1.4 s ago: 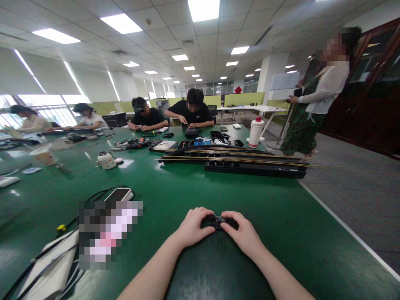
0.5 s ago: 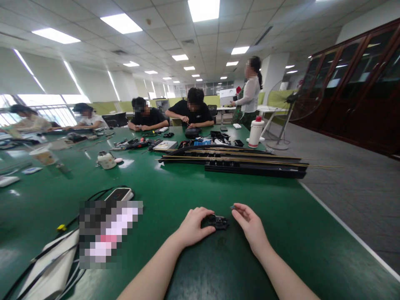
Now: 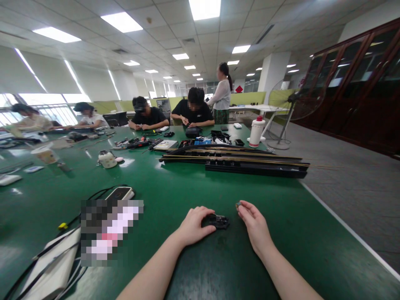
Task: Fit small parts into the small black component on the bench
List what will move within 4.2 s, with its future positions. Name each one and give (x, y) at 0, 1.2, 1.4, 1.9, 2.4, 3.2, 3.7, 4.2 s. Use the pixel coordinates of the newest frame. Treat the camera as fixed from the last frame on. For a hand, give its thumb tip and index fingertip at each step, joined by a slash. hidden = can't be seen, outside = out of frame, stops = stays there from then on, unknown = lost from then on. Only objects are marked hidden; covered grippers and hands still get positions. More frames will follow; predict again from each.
small gray metal part: (238, 205) (245, 203) (245, 203) (243, 204) (234, 207) (217, 217) stops
right hand: (239, 206)/(240, 202) (248, 203)/(249, 202) (249, 203)/(249, 202) (246, 205)/(245, 203) (234, 209)/(235, 204) (219, 227)/(216, 222) (222, 230)/(218, 216) (222, 227)/(219, 216)

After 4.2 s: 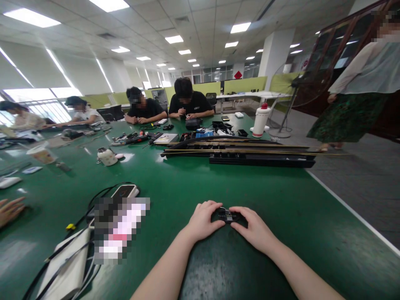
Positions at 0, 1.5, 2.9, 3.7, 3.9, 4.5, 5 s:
small gray metal part: (228, 214) (229, 215) (232, 212) (244, 203) (246, 201) (252, 200) (254, 199)
right hand: (233, 223)/(229, 211) (234, 223)/(229, 212) (235, 216)/(233, 210) (244, 207)/(245, 200) (247, 205)/(248, 198) (254, 201)/(254, 197) (257, 200)/(257, 196)

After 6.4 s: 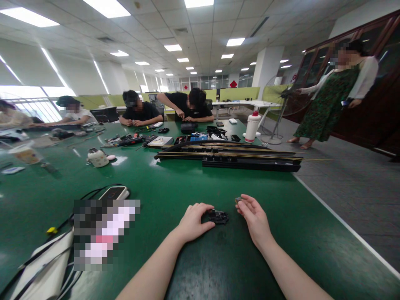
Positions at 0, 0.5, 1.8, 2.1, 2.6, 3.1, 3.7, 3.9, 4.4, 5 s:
small gray metal part: (239, 200) (222, 212) (218, 216) (218, 216) (219, 217) (219, 216) (219, 215) (219, 215) (219, 215) (228, 207)
right hand: (239, 202)/(241, 197) (224, 216)/(223, 210) (220, 225)/(217, 218) (220, 225)/(217, 219) (222, 227)/(218, 220) (224, 226)/(218, 215) (223, 225)/(218, 214) (222, 226)/(218, 216) (222, 225)/(218, 219) (227, 212)/(228, 206)

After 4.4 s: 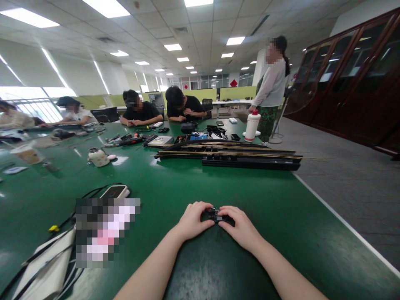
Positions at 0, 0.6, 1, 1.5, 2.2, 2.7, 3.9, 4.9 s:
small gray metal part: (218, 213) (227, 205) (233, 199) (239, 197) (244, 196) (245, 196) (219, 212) (219, 213)
right hand: (221, 223)/(217, 216) (226, 209)/(228, 204) (235, 202)/(235, 197) (241, 198)/(240, 195) (246, 197)/(244, 194) (247, 197)/(245, 194) (221, 217)/(218, 211) (223, 224)/(218, 208)

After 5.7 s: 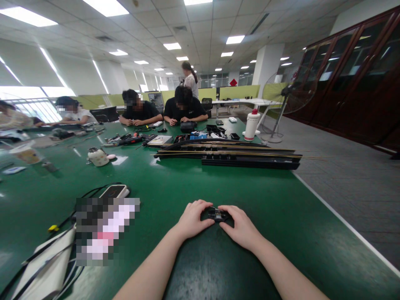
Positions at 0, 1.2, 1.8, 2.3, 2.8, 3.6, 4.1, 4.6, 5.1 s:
small gray metal part: (218, 212) (218, 213) (217, 213) (218, 214) (223, 209) (234, 199) (239, 196) stops
right hand: (223, 223)/(217, 209) (223, 223)/(216, 210) (221, 222)/(216, 213) (221, 224)/(217, 218) (224, 214)/(223, 208) (236, 199)/(235, 195) (242, 196)/(239, 193) stops

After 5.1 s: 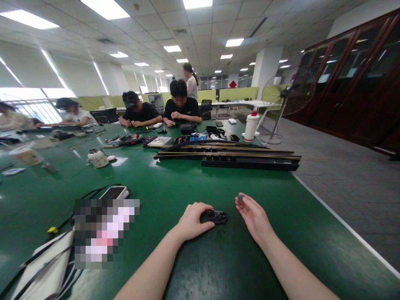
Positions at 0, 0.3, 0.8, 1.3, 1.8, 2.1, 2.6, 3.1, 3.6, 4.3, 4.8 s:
small gray metal part: (241, 197) (236, 199) (223, 209) (217, 215) stops
left hand: (212, 225)/(213, 210) (212, 225)/(213, 210) (212, 226)/(213, 211) (212, 225)/(213, 211) (212, 225)/(213, 211) (212, 224)/(213, 210) (212, 219)/(213, 208) (211, 214)/(213, 208) (211, 214)/(213, 207) (212, 224)/(213, 207) (212, 225)/(213, 211)
right hand: (243, 197)/(240, 195) (239, 199)/(238, 195) (224, 212)/(223, 206) (219, 223)/(215, 217) (220, 223)/(215, 218) (222, 225)/(217, 212) (222, 222)/(218, 210) (221, 221)/(218, 210) (221, 221)/(218, 209) (221, 223)/(216, 213) (221, 223)/(217, 217)

